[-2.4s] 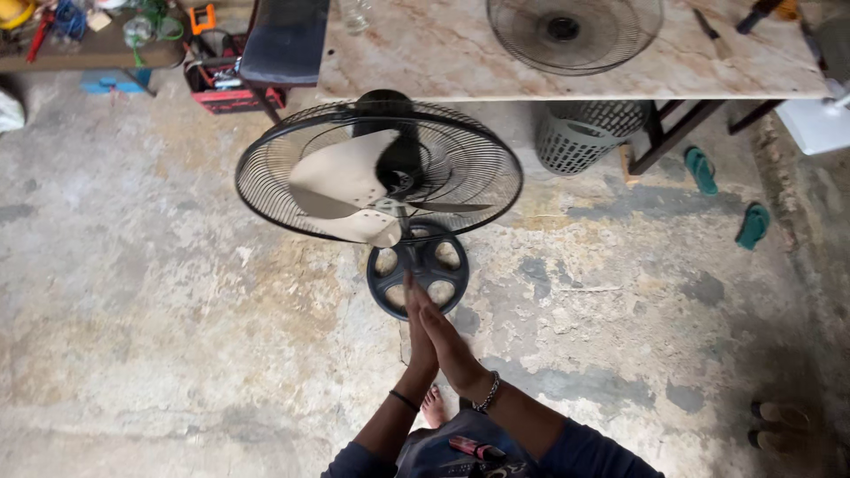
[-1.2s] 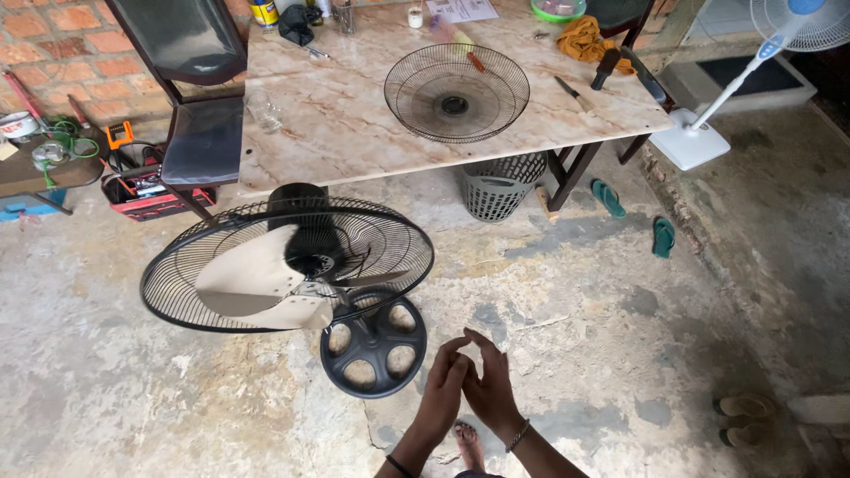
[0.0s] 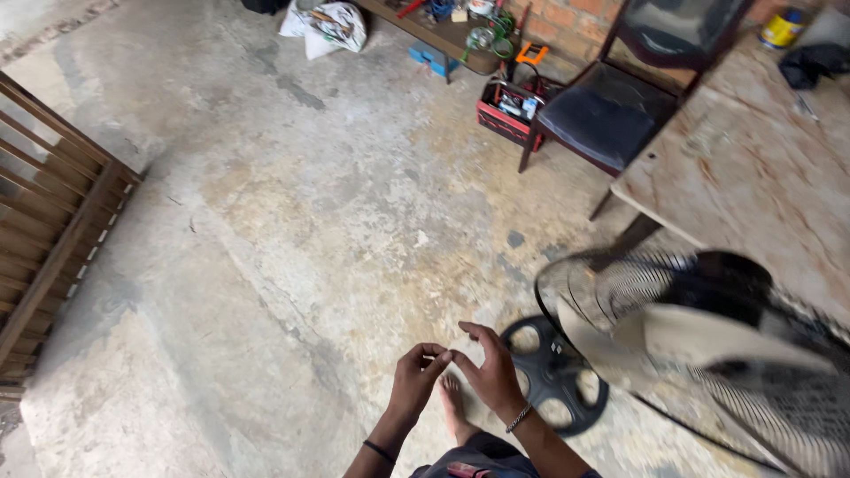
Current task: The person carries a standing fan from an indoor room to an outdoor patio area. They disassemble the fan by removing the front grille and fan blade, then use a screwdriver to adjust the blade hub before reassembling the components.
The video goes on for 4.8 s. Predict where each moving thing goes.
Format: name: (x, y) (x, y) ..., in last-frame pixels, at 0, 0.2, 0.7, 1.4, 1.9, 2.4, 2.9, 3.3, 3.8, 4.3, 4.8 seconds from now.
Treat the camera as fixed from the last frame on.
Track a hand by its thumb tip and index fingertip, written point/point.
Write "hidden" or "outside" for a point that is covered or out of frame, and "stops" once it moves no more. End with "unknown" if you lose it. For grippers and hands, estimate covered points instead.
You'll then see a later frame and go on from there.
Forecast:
long screwdriver with dark handle: hidden hidden hidden hidden hidden (411, 3) (411, 3) (411, 3) (407, 3) (408, 2) outside
left hand: (449, 354)/(448, 353) (418, 292)/(424, 296) (371, 205)/(379, 218) (321, 63)/(331, 74) (309, 9)/(314, 15) outside outside outside/(333, 1) (328, 32)/(334, 42) (334, 34)/(338, 44) (341, 32)/(344, 41)
right hand: (452, 353)/(461, 324) (441, 294)/(444, 288) (438, 199)/(441, 207) (391, 88)/(392, 91) outside outside outside (411, 16)/(412, 16) (413, 13)/(413, 11) (412, 10)/(413, 6) outside

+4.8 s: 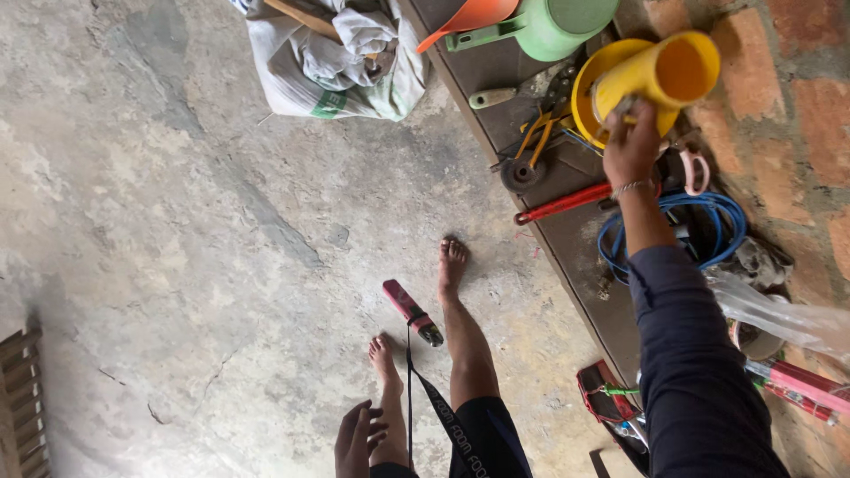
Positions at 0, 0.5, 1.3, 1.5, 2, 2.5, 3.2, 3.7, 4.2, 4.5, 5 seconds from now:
long screwdriver with dark handle: (604, 123) (620, 103) (420, 389) (392, 436) outside outside outside outside outside outside outside
left hand: (362, 416)/(367, 405) (353, 419)/(359, 406) (321, 400)/(334, 372) (294, 422)/(289, 383) outside outside outside outside outside outside outside
right hand: (612, 109)/(624, 99) (676, 98)/(676, 59) (474, 380)/(481, 362) (440, 433)/(448, 391) outside outside outside outside outside outside outside

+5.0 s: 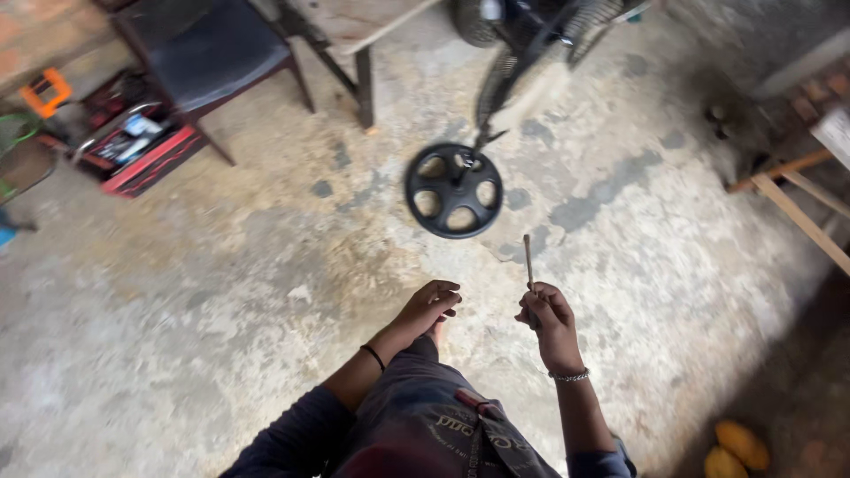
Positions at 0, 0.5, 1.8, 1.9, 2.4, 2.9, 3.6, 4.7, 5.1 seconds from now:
long screwdriver with dark handle: (530, 281) (669, 230) outside outside outside outside (608, 0) (658, 15) (631, 95)
left hand: (455, 296)/(457, 290) (581, 187)/(575, 182) (550, 70)/(541, 67) (553, 66)/(542, 64) (555, 62)/(545, 61) (553, 61)/(544, 61) (548, 65)/(543, 63) (575, 116)/(568, 121) (587, 146)/(574, 153)
right hand: (532, 300)/(528, 293) (671, 243)/(666, 238) outside outside outside outside/(605, 8) outside/(607, 12) (668, 21)/(657, 22) (646, 86)/(624, 101)

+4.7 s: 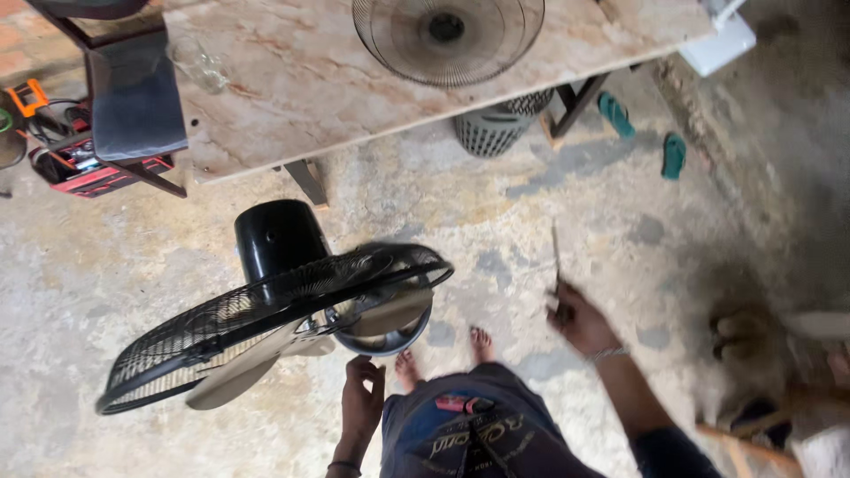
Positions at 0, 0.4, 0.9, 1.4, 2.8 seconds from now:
long screwdriver with dark handle: (558, 276) (492, 353) (368, 418) (198, 430) outside
left hand: (377, 372)/(373, 370) (400, 399)/(390, 394) outside outside outside
right hand: (564, 290)/(556, 282) (504, 357)/(489, 351) (373, 430)/(376, 416) (205, 456)/(212, 441) outside

